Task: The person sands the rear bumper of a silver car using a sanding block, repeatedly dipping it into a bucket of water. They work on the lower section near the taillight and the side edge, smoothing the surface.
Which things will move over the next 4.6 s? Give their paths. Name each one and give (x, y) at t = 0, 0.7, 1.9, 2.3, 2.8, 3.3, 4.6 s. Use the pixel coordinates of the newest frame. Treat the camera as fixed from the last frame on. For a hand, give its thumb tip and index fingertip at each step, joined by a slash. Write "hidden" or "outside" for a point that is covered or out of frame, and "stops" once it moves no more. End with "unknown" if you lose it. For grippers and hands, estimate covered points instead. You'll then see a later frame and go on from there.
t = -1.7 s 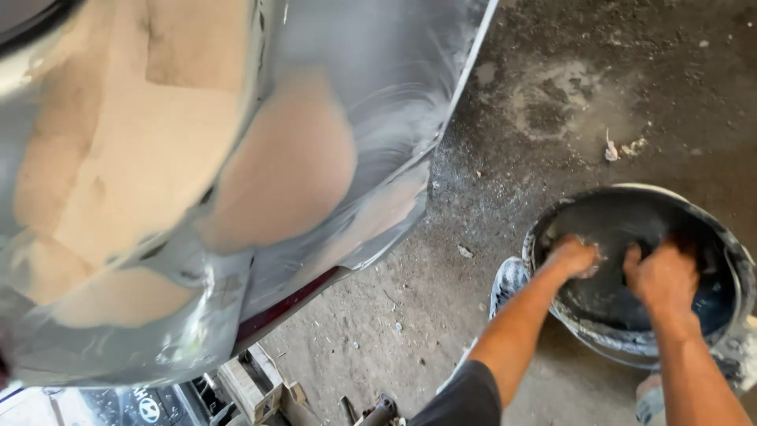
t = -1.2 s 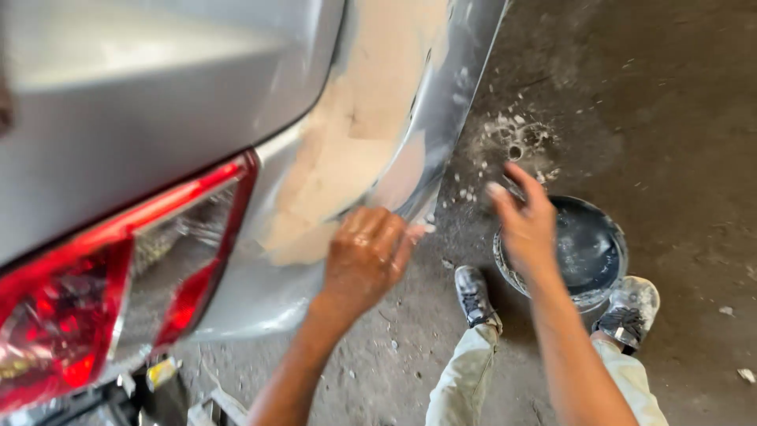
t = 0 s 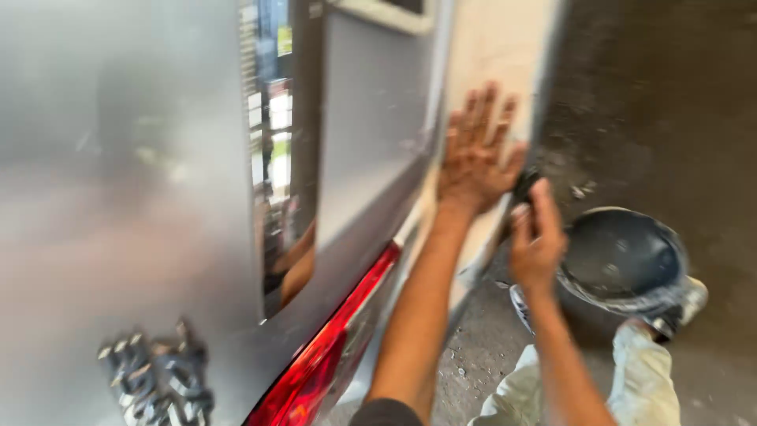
black sanding block: (523, 195) (518, 215) (498, 256) (512, 219) (512, 221) (506, 240) (500, 260)
left hand: (524, 147)/(514, 95) (520, 141)/(516, 91) (518, 139)/(513, 88) (519, 140)/(513, 89) (510, 132)/(514, 89) stops
right hand: (521, 210)/(537, 185) (516, 218)/(538, 191) (492, 268)/(520, 241) (504, 236)/(527, 209) (505, 241)/(526, 216) (496, 260)/(518, 236) (495, 266)/(515, 240)

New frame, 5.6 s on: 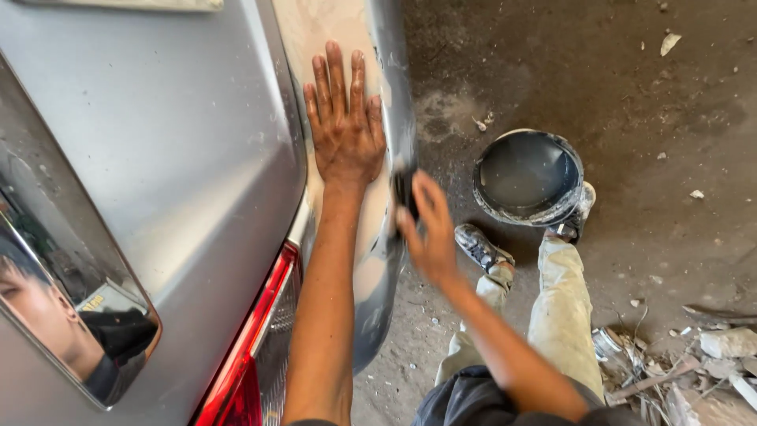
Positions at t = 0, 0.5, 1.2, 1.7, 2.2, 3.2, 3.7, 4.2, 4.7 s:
black sanding block: (405, 194) (408, 205) (407, 196) (405, 175) (402, 237) (404, 227) (405, 180) (404, 186) (406, 205)
right hand: (403, 221)/(416, 190) (402, 222)/(414, 190) (403, 218)/(415, 186) (405, 207)/(416, 178) (399, 255)/(409, 225) (398, 247)/(410, 215) (402, 199)/(415, 167) (403, 209)/(415, 176) (404, 226)/(416, 195)

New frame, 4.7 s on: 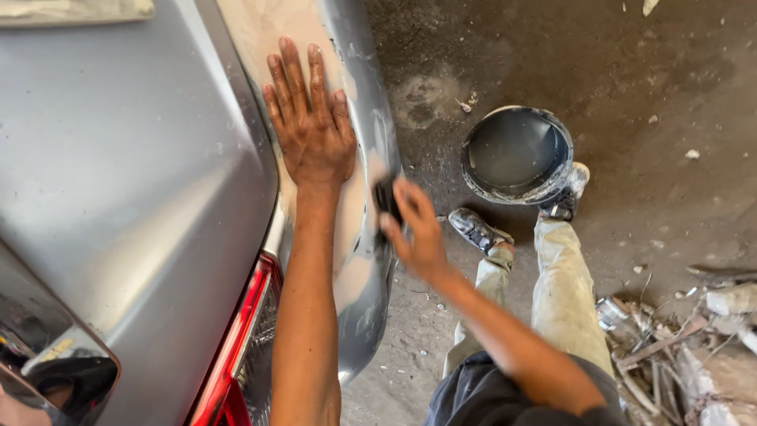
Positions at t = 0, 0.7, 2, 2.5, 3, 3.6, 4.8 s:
black sanding block: (386, 201) (390, 216) (406, 195) (396, 175) (395, 259) (385, 243) (392, 207)
right hand: (385, 223)/(395, 190) (388, 238)/(400, 204) (408, 226)/(383, 197) (404, 208)/(371, 179) (399, 290)/(371, 266) (386, 263)/(396, 224) (386, 233)/(394, 205)

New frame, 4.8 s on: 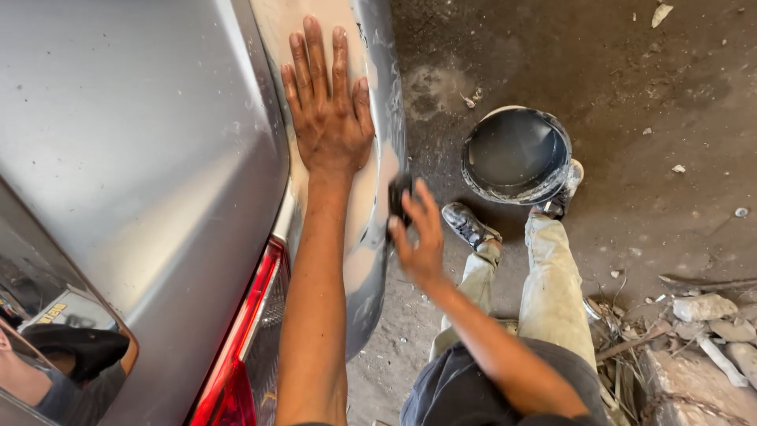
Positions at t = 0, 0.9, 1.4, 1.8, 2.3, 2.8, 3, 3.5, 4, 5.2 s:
black sanding block: (401, 200) (404, 202) (405, 204) (405, 175) (404, 225) (405, 185) (401, 218) (408, 185) (404, 195) (412, 191)
right hand: (393, 225)/(403, 198) (394, 221)/(402, 195) (395, 234)/(395, 213) (396, 210)/(399, 188) (395, 242)/(399, 219) (394, 217)/(394, 196) (392, 239)/(396, 215) (399, 213)/(403, 188) (398, 215)/(405, 185) (406, 218)/(410, 192)

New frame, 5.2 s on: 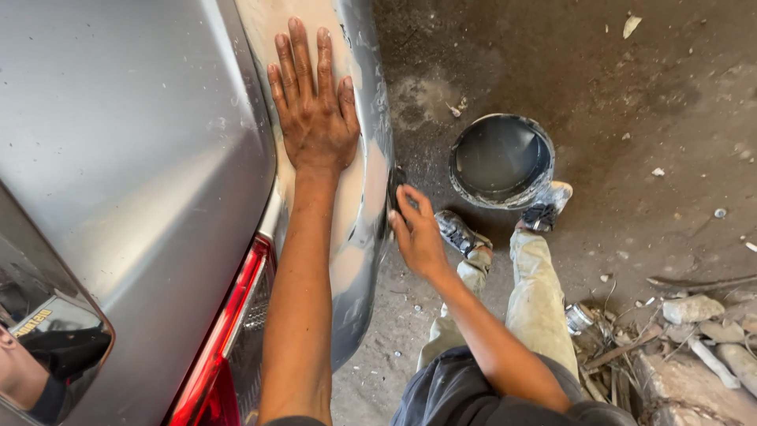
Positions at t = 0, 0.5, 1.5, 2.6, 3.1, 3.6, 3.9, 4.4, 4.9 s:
black sanding block: (399, 193) (391, 211) (391, 185) (390, 178) (391, 128) (388, 215) (387, 153) (383, 229) (389, 134)
right hand: (393, 220)/(398, 195) (389, 241)/(389, 212) (386, 213)/(393, 183) (385, 208)/(396, 182) (385, 171)/(393, 143) (383, 239)/(387, 212) (382, 180)/(390, 148) (382, 234)/(383, 209) (384, 171)/(392, 143)

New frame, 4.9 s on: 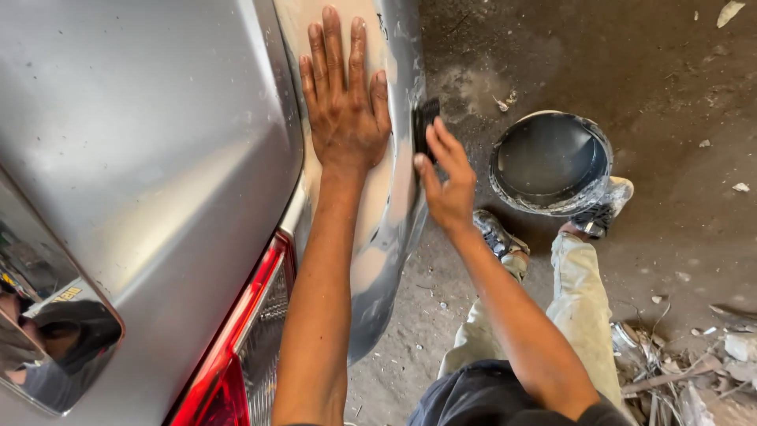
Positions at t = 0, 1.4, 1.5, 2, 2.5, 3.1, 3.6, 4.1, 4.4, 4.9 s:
black sanding block: (426, 129) (416, 183) (422, 151) (403, 241) (420, 147) (403, 231) (419, 135) (407, 220) (416, 173) (418, 190)
right hand: (417, 169)/(428, 139) (413, 193)/(429, 158) (416, 161)/(434, 127) (401, 241)/(419, 208) (414, 171)/(427, 138) (401, 243)/(415, 210) (416, 159)/(431, 122) (404, 232)/(420, 195) (413, 187)/(428, 153) (412, 217)/(423, 183)

